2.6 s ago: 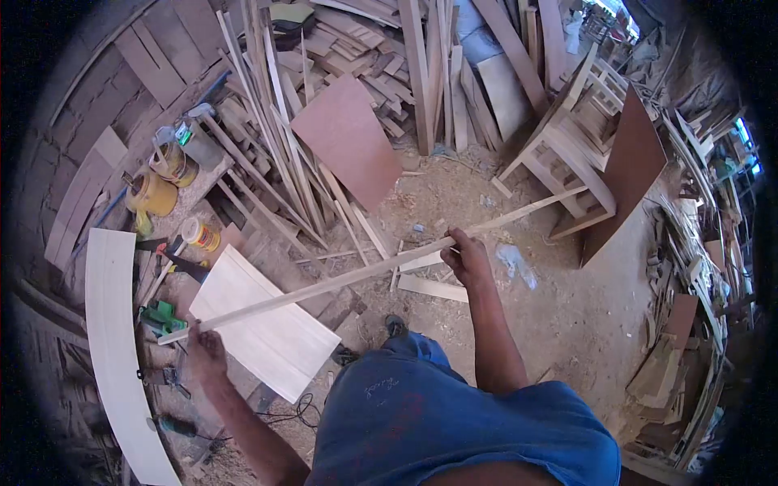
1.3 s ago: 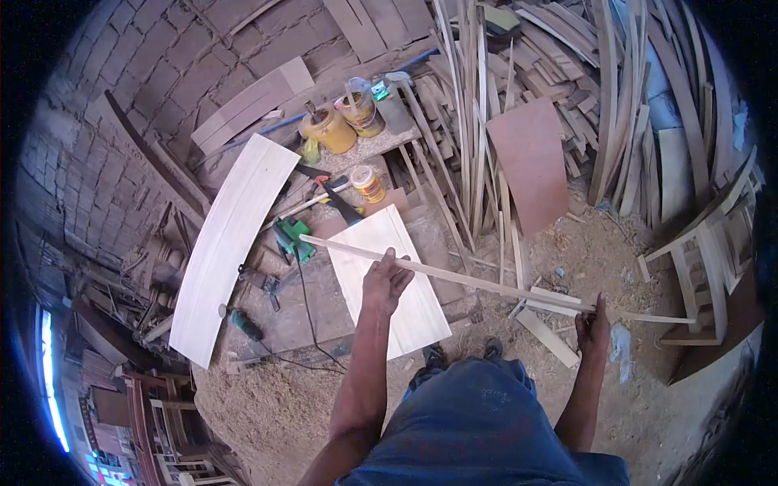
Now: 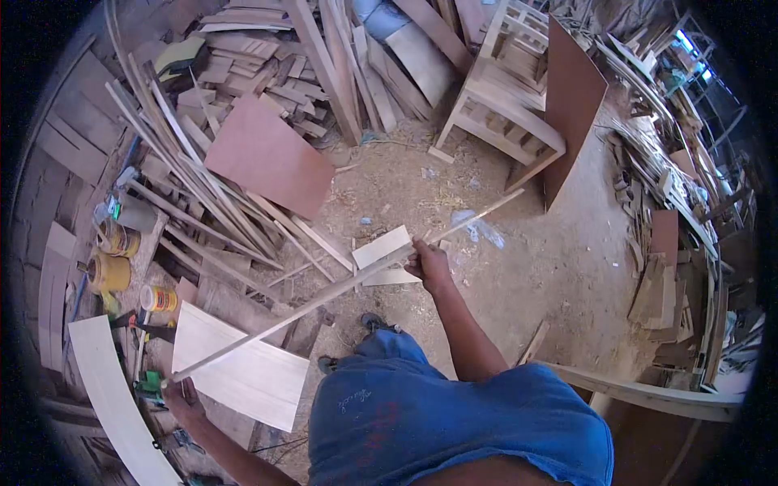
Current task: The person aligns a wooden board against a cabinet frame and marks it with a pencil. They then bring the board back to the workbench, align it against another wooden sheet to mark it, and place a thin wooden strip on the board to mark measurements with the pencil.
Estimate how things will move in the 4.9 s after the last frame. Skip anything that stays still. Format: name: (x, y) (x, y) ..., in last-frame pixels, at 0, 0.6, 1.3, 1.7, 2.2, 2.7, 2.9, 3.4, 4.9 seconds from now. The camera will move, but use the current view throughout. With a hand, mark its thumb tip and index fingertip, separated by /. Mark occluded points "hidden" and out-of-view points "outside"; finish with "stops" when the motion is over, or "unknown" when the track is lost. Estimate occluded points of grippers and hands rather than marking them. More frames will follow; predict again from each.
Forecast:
long thin wooden strip: (362, 276) (352, 288) (352, 353) (375, 356) (357, 336) (327, 322) (309, 321) (260, 311) (281, 299)
yellow pencil: hidden hidden (370, 327) (394, 340) (392, 309) (360, 295) (349, 294) (339, 285) (358, 282)
pale rectangular wooden board: (239, 367) (239, 367) (239, 367) (245, 356) (253, 343) stops
left hand: (168, 382)/(167, 376) (175, 392)/(174, 385) (222, 417)/(231, 415) (315, 408)/(302, 395) (290, 375)/(301, 381) (207, 370)/(203, 367) (182, 346)/(177, 341) (172, 323)/(172, 324) (172, 324)/(176, 323)
right hand: (416, 238)/(415, 252) (398, 260)/(418, 249) (368, 351)/(370, 342) (388, 356)/(396, 357) (390, 333)/(391, 327) (356, 320)/(360, 316) (344, 318)/(348, 312) (332, 307)/(334, 299) (340, 299)/(342, 284)

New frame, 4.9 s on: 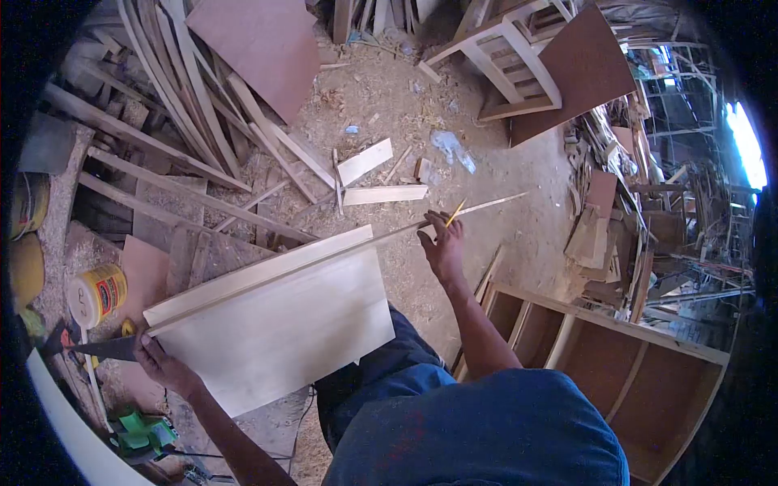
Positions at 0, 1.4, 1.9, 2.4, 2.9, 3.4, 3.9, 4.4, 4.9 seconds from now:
long thin wooden strip: (360, 247) (318, 274) (317, 280) (338, 271) (323, 280) (319, 282) (318, 271) (341, 265) (318, 276)
yellow pencil: (455, 214) hidden hidden (452, 264) (385, 278) (301, 294) (217, 307) stops
left hand: (142, 339)/(144, 330) (149, 350)/(141, 339) (154, 350)/(146, 339) (154, 348)/(146, 338) (158, 347)/(140, 335) (191, 343)/(156, 335) (194, 337)/(159, 330) (192, 331)/(161, 327) (187, 336)/(153, 331)
right hand: (421, 234)/(428, 215) (411, 241)/(401, 231) (414, 236)/(398, 232) (408, 268)/(411, 264) (220, 325)/(198, 290) stops

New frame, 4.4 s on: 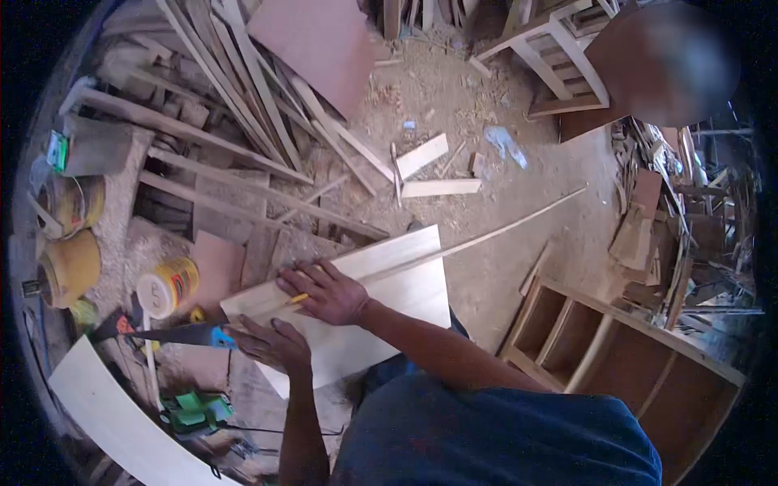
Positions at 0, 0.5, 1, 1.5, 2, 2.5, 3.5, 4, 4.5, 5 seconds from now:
long thin wooden strip: (413, 264) (396, 275) (377, 292) (412, 270) (437, 257) (445, 251) (565, 193) (571, 188) (451, 256) (412, 268)
left hand: (271, 319)/(240, 317) (266, 325)/(234, 321) (264, 329)/(233, 325) (267, 332)/(233, 327) outside (740, 275)/(739, 217) (633, 66)/(631, 60) (610, 58)/(609, 55) (536, 36)/(536, 34) (214, 346)/(210, 337)
right hand: (300, 311)/(282, 281) (297, 312)/(277, 285) (293, 314)/(273, 287) (302, 312)/(283, 284) (305, 311)/(289, 281) (309, 310)/(297, 273) (313, 295)/(298, 266) (310, 267)/(297, 239) (305, 303)/(287, 285) (316, 305)/(300, 298)

